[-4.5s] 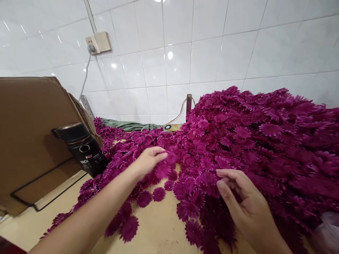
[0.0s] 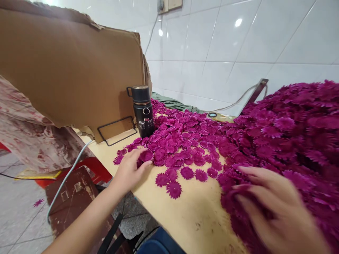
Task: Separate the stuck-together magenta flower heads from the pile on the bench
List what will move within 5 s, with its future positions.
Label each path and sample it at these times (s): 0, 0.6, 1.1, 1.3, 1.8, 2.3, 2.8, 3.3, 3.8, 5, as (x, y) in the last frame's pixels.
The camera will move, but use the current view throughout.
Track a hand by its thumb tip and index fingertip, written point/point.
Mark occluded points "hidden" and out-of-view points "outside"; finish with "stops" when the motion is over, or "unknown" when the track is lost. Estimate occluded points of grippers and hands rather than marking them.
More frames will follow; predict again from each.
magenta flower head: (174, 189) (178, 198) hidden hidden hidden hidden hidden hidden hidden hidden
left hand: (152, 160)/(149, 149) (151, 162)/(148, 152) (153, 167)/(163, 157) (170, 169)/(177, 162) (190, 194)/(200, 197) (231, 173)/(233, 166) (282, 228)/(266, 195) (311, 212)/(317, 213) (303, 212)/(302, 216) (295, 205)/(294, 205)
right hand: (239, 197)/(237, 193) (183, 200)/(178, 201) (243, 221)/(231, 217) (206, 198)/(200, 197) (242, 228)/(225, 214) outside/(298, 240) outside outside/(325, 246) (315, 240)/(294, 233) outside

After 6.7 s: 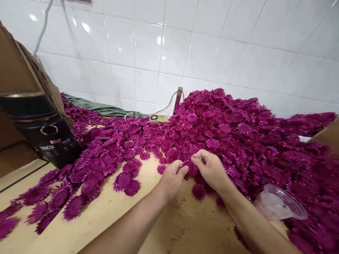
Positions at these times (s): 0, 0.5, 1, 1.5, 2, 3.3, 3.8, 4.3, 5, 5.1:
stuck-together magenta flower heads: (190, 164) (188, 168) (189, 167) (188, 166) (187, 169) (183, 170) (182, 167) (184, 165) (180, 173) (182, 172)
left hand: (193, 166)/(186, 174) (193, 167)/(185, 176) (194, 169)/(185, 176) (195, 169)/(189, 174) (190, 164)/(182, 175) (188, 163)/(183, 166) (190, 169)/(188, 161) (189, 164)/(184, 158) (185, 163)/(180, 162) (184, 162)/(181, 160)
right hand: (195, 155)/(196, 160) (190, 169)/(190, 167) (196, 160)/(196, 165) (194, 164)/(191, 164) (188, 170)/(189, 167) (180, 176)/(180, 170) (209, 154)/(208, 149) (183, 169)/(186, 171) (179, 174)/(182, 173) (180, 173)/(184, 171)

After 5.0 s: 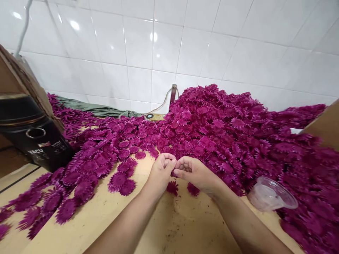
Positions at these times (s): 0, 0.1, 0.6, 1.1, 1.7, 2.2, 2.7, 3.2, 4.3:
stuck-together magenta flower heads: (174, 170) (176, 169) (175, 161) (178, 162) (176, 157) (176, 162) (173, 157) (168, 154) (171, 161)
left hand: (178, 160)/(174, 159) (178, 158)/(175, 157) (182, 164)/(179, 153) (182, 166)/(177, 157) (177, 160)/(176, 150) (181, 165)/(176, 157) (177, 160)/(174, 151) (172, 158)/(170, 148) (177, 161)/(177, 160)
right hand: (173, 171)/(176, 169) (174, 170)/(178, 168) (209, 148)/(208, 143) (180, 165)/(180, 161) (180, 159)/(180, 162) (192, 154)/(188, 151) (175, 159)/(177, 162) (207, 142)/(209, 139) (182, 152)/(188, 161)

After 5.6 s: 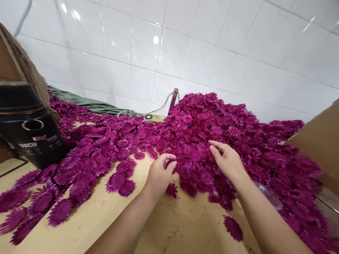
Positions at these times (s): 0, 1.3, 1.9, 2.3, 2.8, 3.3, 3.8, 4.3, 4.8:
stuck-together magenta flower heads: (170, 163) (183, 167) (181, 162) (178, 163) (180, 163) (177, 163) (183, 165) (180, 165) (178, 165)
left hand: (175, 162)/(176, 157) (183, 170)/(183, 161) (179, 170)/(181, 154) (182, 172)/(182, 158) (183, 171)/(183, 157) (179, 172)/(180, 158) (183, 170)/(184, 165) (184, 164)/(183, 166) (179, 164)/(179, 172)
right hand: (209, 146)/(207, 143) (187, 172)/(185, 176) (194, 151)/(191, 157) (180, 165)/(177, 165) (180, 162)/(182, 170) (177, 169)/(181, 176) (185, 160)/(188, 169) (180, 158)/(184, 164) (181, 160)/(186, 171)

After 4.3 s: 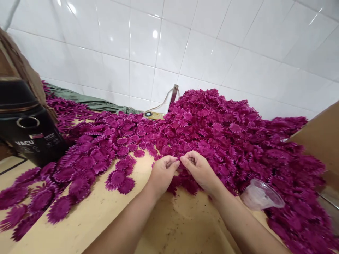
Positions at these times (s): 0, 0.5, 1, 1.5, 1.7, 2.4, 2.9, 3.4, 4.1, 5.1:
stuck-together magenta flower heads: (180, 163) (178, 163) (178, 163) (188, 166) (189, 168) (197, 176) (196, 174) (204, 173) (193, 172) (197, 177)
left hand: (184, 162)/(183, 164) (179, 162)/(179, 169) (179, 160)/(179, 162) (168, 163)/(168, 155) (175, 169)/(181, 161) (192, 179)/(201, 169) (195, 164)/(195, 166) (175, 163)/(180, 164) (196, 173)/(197, 168) (179, 156)/(181, 164)
right hand: (180, 156)/(184, 162) (181, 158)/(186, 169) (178, 156)/(180, 165) (188, 164)/(188, 167) (193, 169)/(190, 169) (200, 180)/(197, 183) (198, 173)/(203, 184) (206, 173)/(201, 169) (194, 166)/(195, 181) (198, 169)/(201, 186)

